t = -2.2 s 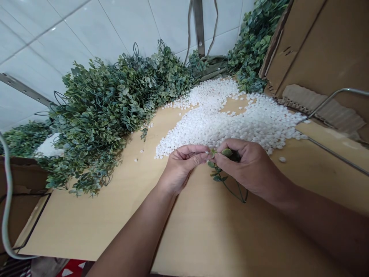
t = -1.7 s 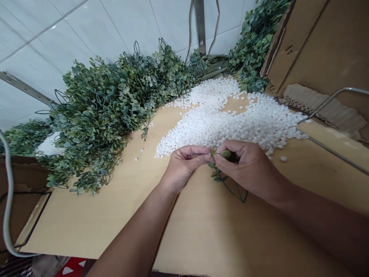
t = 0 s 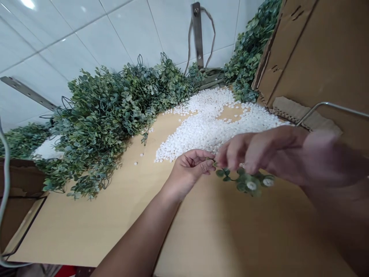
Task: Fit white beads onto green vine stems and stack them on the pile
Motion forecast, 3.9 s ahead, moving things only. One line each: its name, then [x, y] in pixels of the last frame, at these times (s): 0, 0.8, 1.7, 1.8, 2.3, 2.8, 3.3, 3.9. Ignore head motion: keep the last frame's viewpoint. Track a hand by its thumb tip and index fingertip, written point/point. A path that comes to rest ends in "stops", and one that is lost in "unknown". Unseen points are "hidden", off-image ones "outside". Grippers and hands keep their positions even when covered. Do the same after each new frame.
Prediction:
green vine sprig: [242, 178] [213, 166] [223, 183] [224, 184] [224, 186] [226, 187] [228, 188] [230, 188]
left hand: [220, 162]/[214, 162] [198, 154]/[199, 152] [194, 167]/[200, 168] [197, 165]/[200, 165] [209, 166]/[205, 160] [208, 163]/[205, 160] [210, 164]/[204, 160] [211, 165]/[206, 162]
right hand: [270, 146]/[244, 173] [211, 157]/[212, 164] [210, 162]/[214, 173] [208, 163]/[214, 174] [206, 164]/[216, 177] [205, 167]/[218, 177] [207, 165]/[219, 177] [207, 166]/[213, 177]

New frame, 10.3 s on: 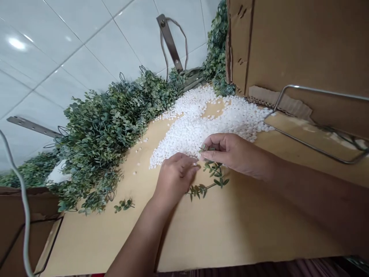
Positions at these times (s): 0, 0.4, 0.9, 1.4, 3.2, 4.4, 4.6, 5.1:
green vine sprig: [213, 175] [213, 183] [186, 199] [193, 193] [221, 159] [203, 168] [206, 171] [208, 176]
left hand: [195, 166]/[198, 163] [193, 159]/[198, 159] [187, 154]/[190, 154] [145, 147]/[147, 145] [172, 153]/[177, 150] [182, 156]/[182, 153] [186, 158]/[184, 155] [189, 161]/[186, 158]
right hand: [201, 156]/[204, 158] [199, 160]/[199, 160] [182, 196]/[182, 194] [188, 197]/[191, 196] [257, 161]/[254, 158] [188, 155]/[199, 167] [192, 159]/[200, 170] [193, 164]/[200, 172]

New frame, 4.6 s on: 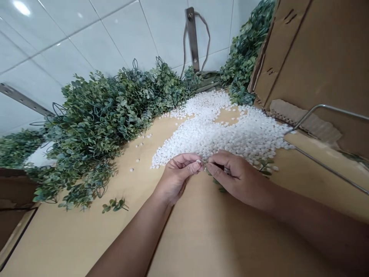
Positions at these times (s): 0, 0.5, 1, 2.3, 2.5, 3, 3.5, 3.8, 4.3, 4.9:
green vine sprig: [221, 182] [223, 187] [223, 188] [221, 183] [224, 170] [223, 172] [209, 164] [205, 158] [226, 168] [238, 212]
white bead: [199, 161] [201, 164] [202, 165] [203, 162] [210, 152] [201, 202] [192, 177] [195, 188] [202, 210] [247, 266]
left hand: [203, 164]/[199, 160] [206, 168]/[200, 163] [207, 169]/[202, 165] [206, 165]/[202, 160] [205, 160]/[202, 167] [215, 170]/[215, 166] [210, 161]/[204, 159] [201, 161]/[192, 158] [221, 174]/[219, 174] [183, 165]/[188, 162]
right hand: [207, 165]/[215, 179] [207, 171]/[215, 181] [207, 172]/[216, 181] [206, 166]/[210, 176] [214, 156]/[213, 165] [209, 201]/[194, 207] [218, 153]/[213, 149] [236, 138]/[236, 125] [232, 136]/[225, 139] [206, 169]/[215, 183]

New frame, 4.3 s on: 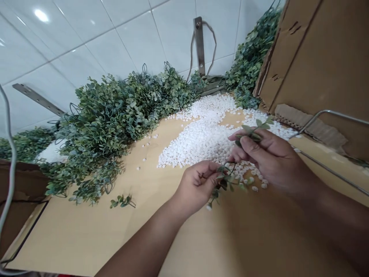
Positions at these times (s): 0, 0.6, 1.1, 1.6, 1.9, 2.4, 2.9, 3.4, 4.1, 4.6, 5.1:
green vine sprig: [232, 168] [242, 210] [248, 218] [249, 214] [231, 220] [240, 220] [237, 215] [236, 214] [234, 219] [243, 188] [226, 182]
white bead: [209, 207] [251, 261] [270, 273] [267, 265] [217, 256] [224, 259] [231, 262] [226, 254] [220, 253] [241, 237] [213, 211]
white bead: hidden hidden hidden hidden [203, 166] [207, 168] [204, 162] [205, 164] [210, 165] [230, 160] [254, 154]
left hand: [227, 173]/[224, 174] [188, 165]/[193, 162] [187, 160]/[192, 162] [193, 157]/[197, 157] [210, 159]/[211, 163] [215, 166]/[216, 164] [210, 163]/[207, 161] [213, 167]/[208, 163] [218, 168]/[211, 163] [235, 177]/[229, 166] [231, 173]/[226, 167]
right hand: [238, 137]/[231, 140] [212, 168]/[220, 182] [209, 172]/[221, 185] [209, 174]/[220, 188] [209, 174]/[219, 186] [210, 169]/[211, 179] [211, 167]/[211, 173] [213, 167]/[211, 172] [213, 167]/[212, 173] [235, 136]/[236, 144] [227, 155]/[226, 155]

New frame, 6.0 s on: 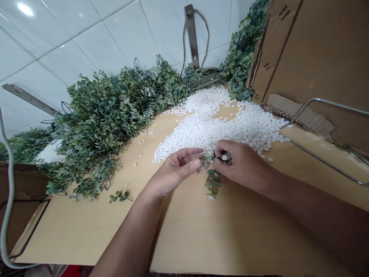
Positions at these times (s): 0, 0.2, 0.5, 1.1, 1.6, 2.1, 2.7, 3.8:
green vine sprig: [213, 169] [212, 170] [210, 177] [207, 174] [215, 174] [213, 174] [215, 187] [205, 183]
white bead: [212, 197] [211, 199] [208, 208] [207, 204] [214, 205] [211, 206] [226, 227] [203, 218]
white bead: [224, 157] [224, 158] [223, 166] [223, 163] [230, 158] [229, 160] stops
left hand: [206, 162]/[205, 152] [210, 163]/[206, 156] [206, 160]/[202, 155] [204, 159]/[200, 152] [193, 162]/[198, 160] [193, 157]/[196, 158] [203, 155]/[201, 150] [207, 159]/[205, 154]
right hand: [219, 160]/[221, 160] [218, 160]/[218, 157] [210, 164]/[208, 165] [208, 163]/[206, 163] [212, 156]/[214, 163] [209, 159]/[210, 164] [209, 159]/[206, 164] [211, 160]/[211, 165]

